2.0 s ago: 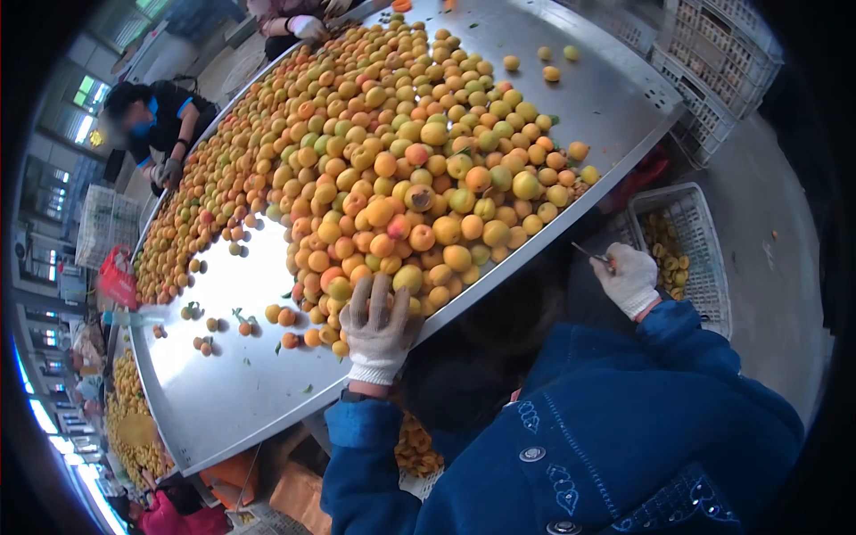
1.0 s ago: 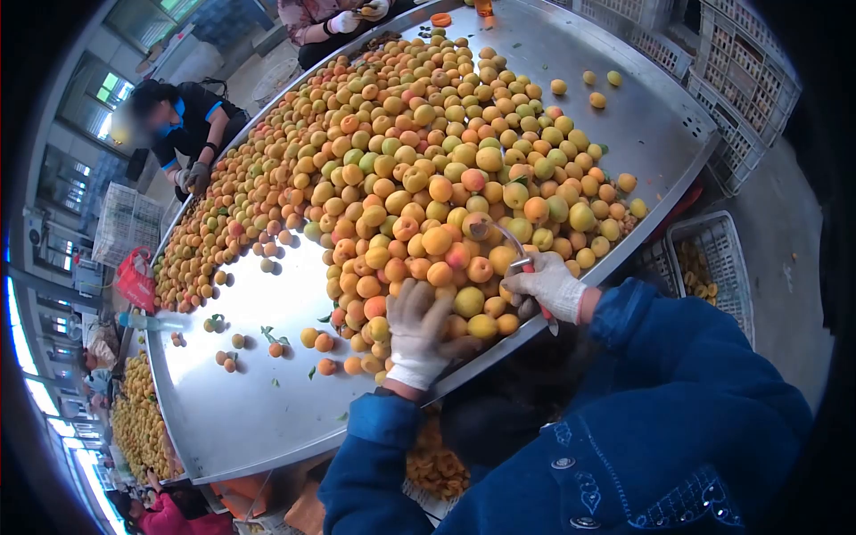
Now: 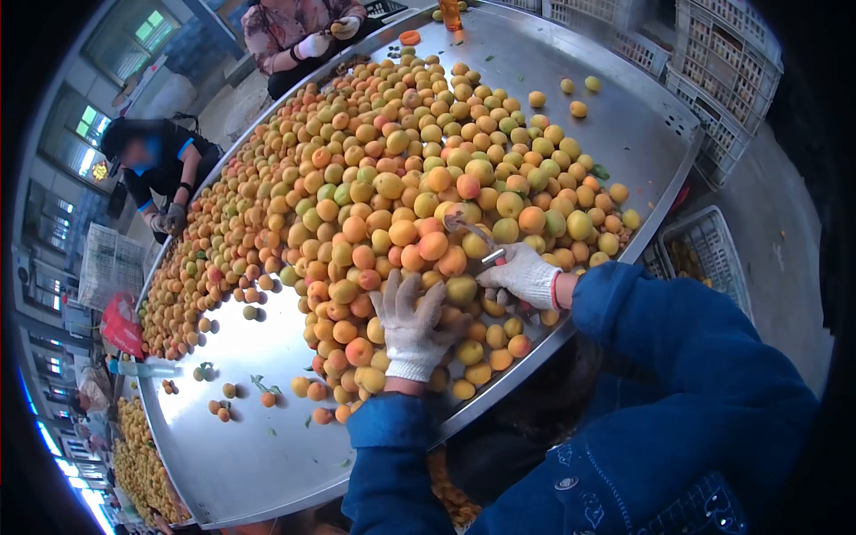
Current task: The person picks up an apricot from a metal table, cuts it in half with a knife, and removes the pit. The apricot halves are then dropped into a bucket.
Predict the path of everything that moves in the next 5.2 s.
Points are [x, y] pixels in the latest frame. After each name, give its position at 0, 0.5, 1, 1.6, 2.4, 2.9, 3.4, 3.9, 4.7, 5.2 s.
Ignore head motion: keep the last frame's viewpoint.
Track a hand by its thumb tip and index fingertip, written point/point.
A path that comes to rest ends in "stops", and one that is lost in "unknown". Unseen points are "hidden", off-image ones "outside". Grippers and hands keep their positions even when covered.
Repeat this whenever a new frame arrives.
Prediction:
curved knife with red handle: [494, 255] [576, 280] [630, 399] [642, 339] [698, 362] [664, 447] [668, 418] [675, 424] [652, 419] [646, 422]
orange apricot: hidden hidden hidden hidden [607, 403] [644, 460] [663, 445] [645, 436] [660, 438] [644, 433]
left hand: [460, 320]/[444, 290] [435, 375]/[408, 355] [522, 371]/[497, 365] [523, 267]/[494, 259] [588, 409]/[603, 375] [632, 481]/[637, 434] [665, 451]/[659, 426] [625, 463]/[637, 417] [662, 456]/[651, 413] [635, 458]/[641, 400]
right hand: [482, 281]/[484, 280] [557, 297]/[560, 301] [624, 418]/[623, 421] [639, 350]/[638, 355] [700, 377]/[682, 381] [668, 465]/[658, 453] [667, 435]/[651, 432] [676, 438]/[666, 433] [653, 442]/[646, 429] [644, 443]/[645, 420]

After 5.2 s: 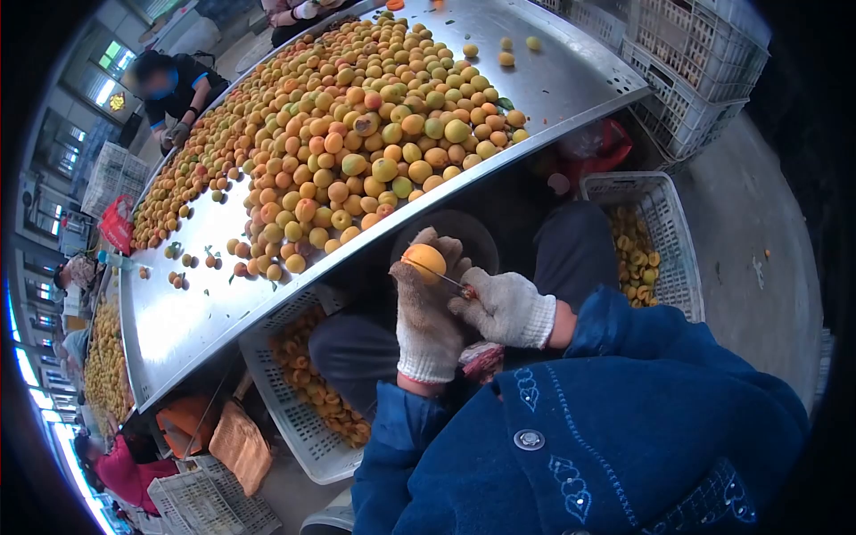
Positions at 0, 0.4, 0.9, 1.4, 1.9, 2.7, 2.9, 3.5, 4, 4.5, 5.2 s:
curved knife with red handle: [461, 286] [462, 289] [461, 294] [464, 298] [462, 293] [472, 292] [480, 291] [488, 230] [494, 223] [493, 199] [449, 264]
orange apricot: [423, 263] [422, 272] [422, 277] [425, 284] [437, 285] [434, 291] [428, 297] [458, 312] [471, 312] [471, 322] hidden
left hand: [389, 268]/[431, 236] [383, 269]/[422, 243] [384, 274]/[419, 249] [394, 279]/[436, 257] [444, 294]/[439, 255] [416, 288]/[419, 259] [416, 293]/[413, 264] [478, 315]/[469, 294] [490, 307]/[477, 286] [453, 281]/[487, 286] [257, 311]/[257, 307]
right hand: [452, 306]/[467, 290] [456, 310]/[465, 285] [452, 314]/[463, 292] [456, 312]/[450, 278] [466, 310]/[464, 282] [460, 311]/[455, 282] [471, 325]/[458, 300] [446, 246]/[442, 242] [465, 223]/[456, 236] [471, 195]/[469, 212] [432, 275]/[439, 278]

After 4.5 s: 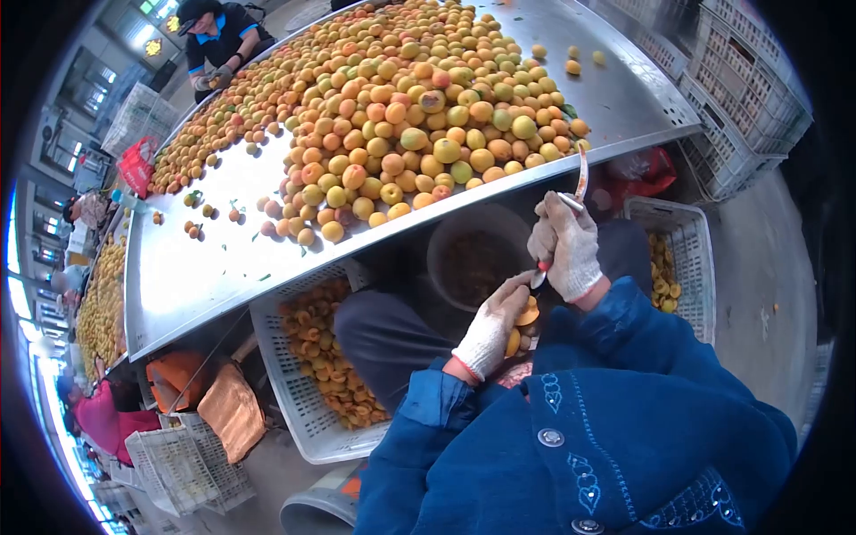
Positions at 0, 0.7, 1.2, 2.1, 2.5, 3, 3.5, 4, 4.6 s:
curved knife with red handle: [571, 203] [508, 259] [502, 251] [492, 285] [475, 291] [550, 244] [540, 259] [495, 211] [508, 271]
small orange apricot: [296, 227] [296, 227] [306, 212] [266, 393] hidden hidden hidden hidden hidden
red-blushed orange apricot: [353, 177] [353, 177] [353, 177] [353, 177] [353, 177] [353, 177] [357, 171] [401, 219] [476, 283]
left hand: [513, 277]/[541, 289] [286, 275]/[285, 271] [344, 217]/[328, 204] [264, 398]/[253, 395] [312, 530]/[304, 531] [282, 252]/[278, 246] [368, 179]/[344, 159] [379, 221]/[405, 203] [485, 291]/[475, 259]
right hand: [550, 194]/[545, 211] [489, 267]/[494, 272] [483, 260]/[489, 264] [484, 298]/[485, 307] [475, 304]/[472, 314] [550, 245]/[540, 264] [534, 269]/[535, 277] [498, 213]/[492, 231] [509, 287]/[514, 288]

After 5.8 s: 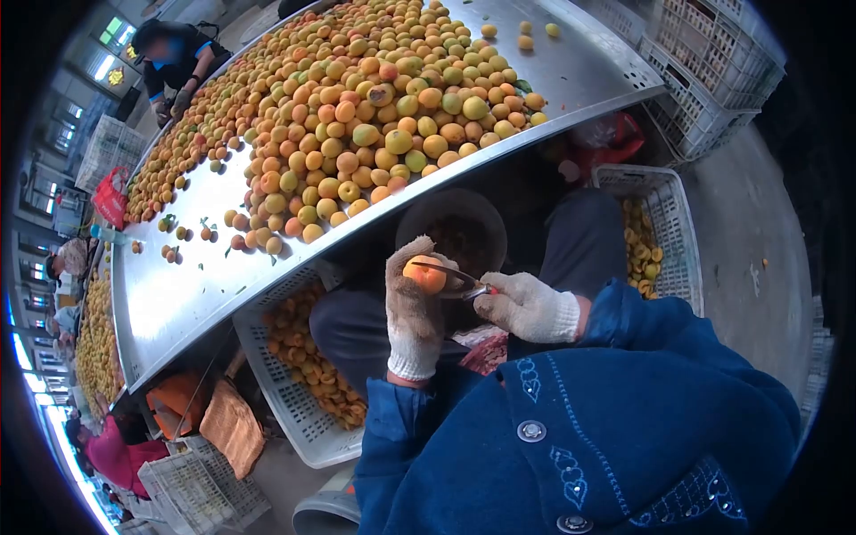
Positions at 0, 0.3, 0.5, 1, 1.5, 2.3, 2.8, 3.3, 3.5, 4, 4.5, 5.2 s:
curved knife with red handle: [476, 286] [477, 287] [473, 290] [474, 273] [470, 271] [470, 274] [474, 267] [466, 282] [472, 281] [493, 221] [490, 237] [519, 212]
red-blushed orange apricot: [424, 274] [425, 275] [426, 275] [434, 259] [433, 260] [439, 258] [427, 257] [431, 270] [431, 269] [460, 273] [464, 273] [471, 287]
left hand: [403, 285]/[425, 244] [406, 286]/[423, 246] [407, 283]/[429, 245] [432, 264]/[434, 229] [416, 261]/[428, 225] [415, 257]/[439, 226] [417, 250]/[439, 233] [441, 265]/[436, 241] [439, 274]/[434, 239] [448, 287]/[455, 240] [475, 274]/[467, 248] [490, 284]/[474, 257]
right hand: [474, 305]/[479, 310] [470, 310]/[478, 312] [466, 312]/[473, 311] [465, 297]/[471, 282] [464, 291]/[468, 274] [464, 292]/[471, 281] [470, 288]/[469, 276] [463, 293]/[461, 300] [468, 303]/[470, 294] [480, 246]/[475, 251] [478, 256]/[471, 249] [472, 237]/[477, 221]

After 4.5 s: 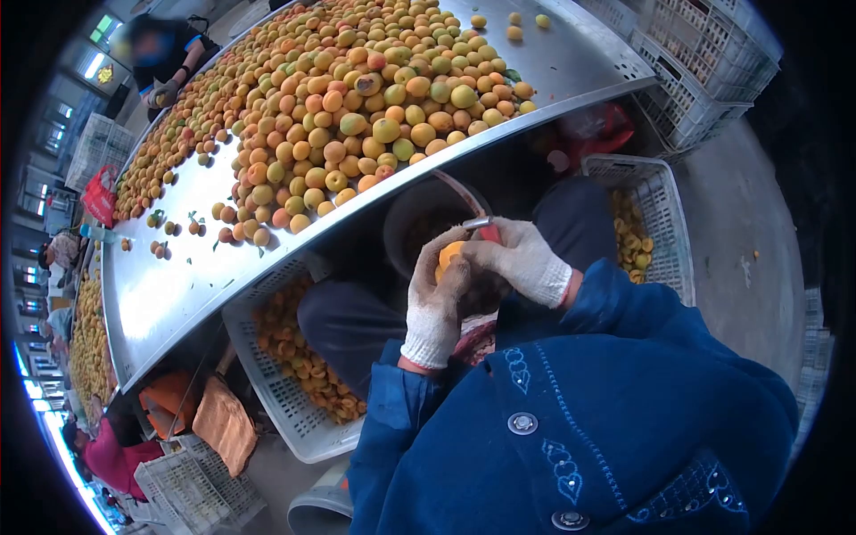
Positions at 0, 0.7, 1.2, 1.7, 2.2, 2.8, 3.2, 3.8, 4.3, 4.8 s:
curved knife with red handle: [479, 222] [508, 194] [522, 161] [481, 197] [433, 239] [425, 231] [440, 240] [461, 223] [448, 232] [452, 233]
red-blushed orange apricot: [452, 258] [458, 273] [468, 284] [466, 265] [435, 276] [331, 306] hidden hidden hidden hidden
handful of small apricots: hidden hidden hidden hidden hidden hidden [213, 238] [219, 219] [223, 217] [219, 228]
left hand: [464, 259]/[455, 234] [479, 270]/[463, 243] [494, 279]/[476, 248] [445, 248]/[456, 238] [424, 269]/[428, 248] [316, 302]/[322, 284] [231, 295]/[227, 288] [233, 212]/[229, 205] [248, 214]/[244, 209] [245, 218]/[239, 220]
right hand: [466, 241]/[459, 235] [460, 219]/[464, 203] [501, 161]/[498, 182] [462, 227]/[465, 207] [431, 253]/[429, 225] [419, 251]/[424, 245] [439, 258]/[439, 253] [458, 237]/[464, 237] [444, 246]/[452, 241] [445, 249]/[457, 242]

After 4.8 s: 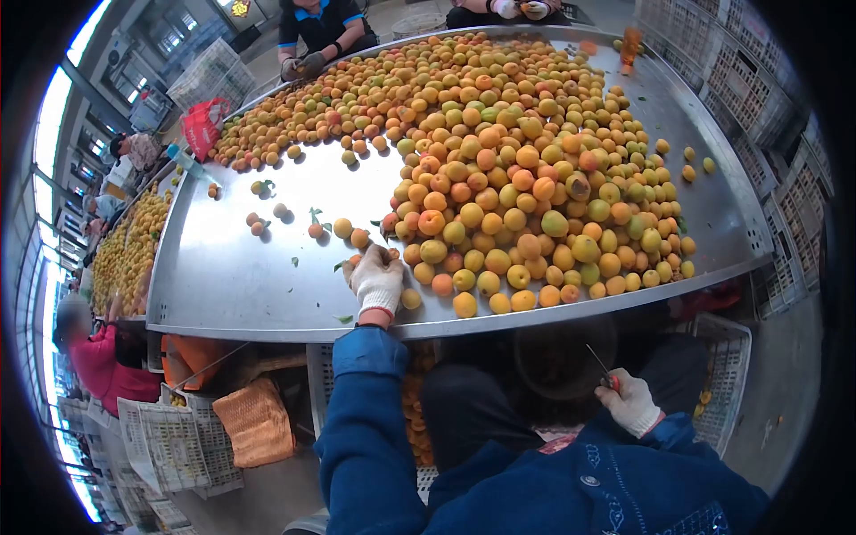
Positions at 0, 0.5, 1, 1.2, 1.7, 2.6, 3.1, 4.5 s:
curved knife with red handle: [609, 377] [605, 370] [609, 350] [610, 347] [608, 346] [609, 363] [606, 362] [601, 384]
handful of small apricots: [364, 261] [354, 246] [367, 217] [366, 216] [368, 220] [352, 227] [374, 220] [280, 473]
left hand: [396, 261]/[387, 259] [377, 249]/[371, 244] [391, 221]/[377, 224] [385, 223]/[374, 218] [387, 226]/[389, 210] [366, 230]/[363, 225] [390, 220]/[378, 224] [265, 468]/[268, 467]
right hand: [599, 390]/[608, 385] [596, 384]/[606, 378] [600, 362]/[608, 358] [601, 360]/[609, 355] [599, 359]/[607, 354] [599, 376]/[609, 370] [597, 375]/[606, 368] [593, 400]/[601, 393]

